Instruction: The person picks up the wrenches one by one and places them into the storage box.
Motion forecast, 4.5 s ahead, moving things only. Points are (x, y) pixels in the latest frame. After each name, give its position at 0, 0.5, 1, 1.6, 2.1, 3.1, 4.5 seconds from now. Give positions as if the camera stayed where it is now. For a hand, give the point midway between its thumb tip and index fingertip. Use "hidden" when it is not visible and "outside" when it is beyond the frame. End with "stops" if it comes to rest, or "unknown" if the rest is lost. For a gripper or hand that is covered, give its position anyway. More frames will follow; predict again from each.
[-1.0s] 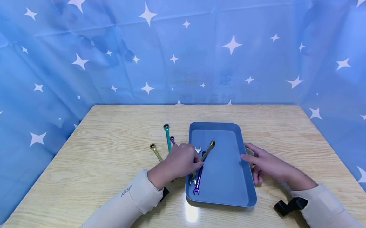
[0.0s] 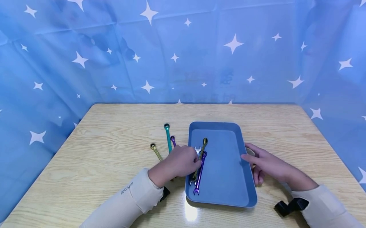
left hand: (200, 164) (200, 166) (202, 168) (205, 165) (202, 151) (177, 142) (171, 152)

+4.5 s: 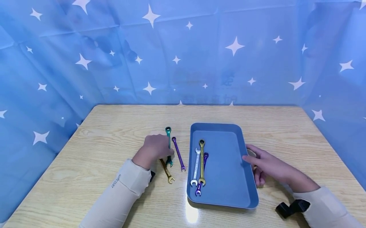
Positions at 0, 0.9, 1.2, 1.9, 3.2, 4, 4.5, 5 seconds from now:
teal ratchet wrench: (169, 146) (169, 148) (169, 148) (167, 147) (169, 144) (172, 139) (178, 138) (186, 144)
left hand: (172, 153) (172, 152) (172, 152) (172, 151) (173, 147) (174, 143) (180, 144) (188, 147)

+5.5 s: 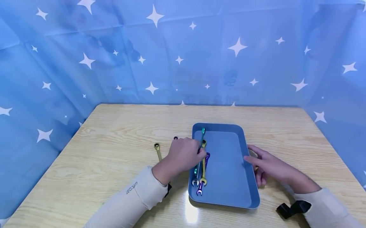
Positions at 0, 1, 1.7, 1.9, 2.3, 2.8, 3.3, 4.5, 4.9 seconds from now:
teal ratchet wrench: (200, 150) (208, 157) (210, 158) (211, 160) (212, 162) stops
left hand: (201, 154) (211, 158) (213, 161) (214, 164) (214, 164) (215, 166) (215, 167) (186, 150) (173, 153)

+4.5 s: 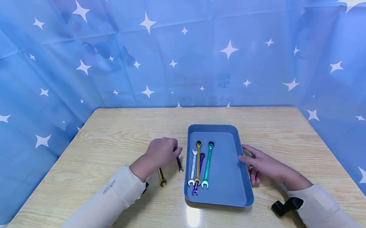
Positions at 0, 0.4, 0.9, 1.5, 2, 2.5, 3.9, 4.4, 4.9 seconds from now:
gold ratchet wrench: (158, 166) (158, 166) (158, 166) (159, 165) (160, 165) (158, 165) (156, 165) (161, 161) (179, 158)
left hand: (180, 151) (168, 154) (161, 159) (160, 161) (161, 160) (161, 161) (160, 159) (164, 156) (183, 153)

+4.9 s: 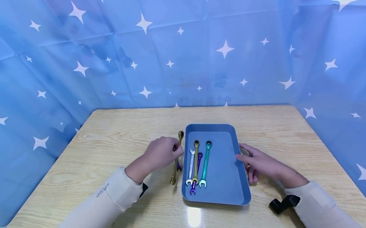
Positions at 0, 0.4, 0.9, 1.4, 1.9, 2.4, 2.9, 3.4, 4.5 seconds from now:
gold ratchet wrench: (177, 158) (192, 156) (205, 158) (209, 160) (210, 162) (211, 162) (211, 165) stops
left hand: (180, 152) (195, 150) (207, 151) (212, 156) (215, 159) (217, 162) (215, 165) (216, 165) (205, 150)

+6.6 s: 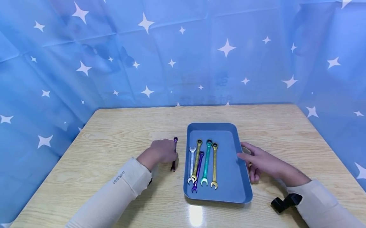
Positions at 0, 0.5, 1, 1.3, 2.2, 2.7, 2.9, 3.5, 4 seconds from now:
slim purple ratchet wrench: (174, 154) (173, 154) (173, 154) (173, 153) (174, 146) (183, 140) (189, 140) (202, 145) (209, 153)
left hand: (176, 156) (178, 157) (177, 157) (177, 156) (177, 148) (186, 143) (193, 144) (205, 149) (214, 158)

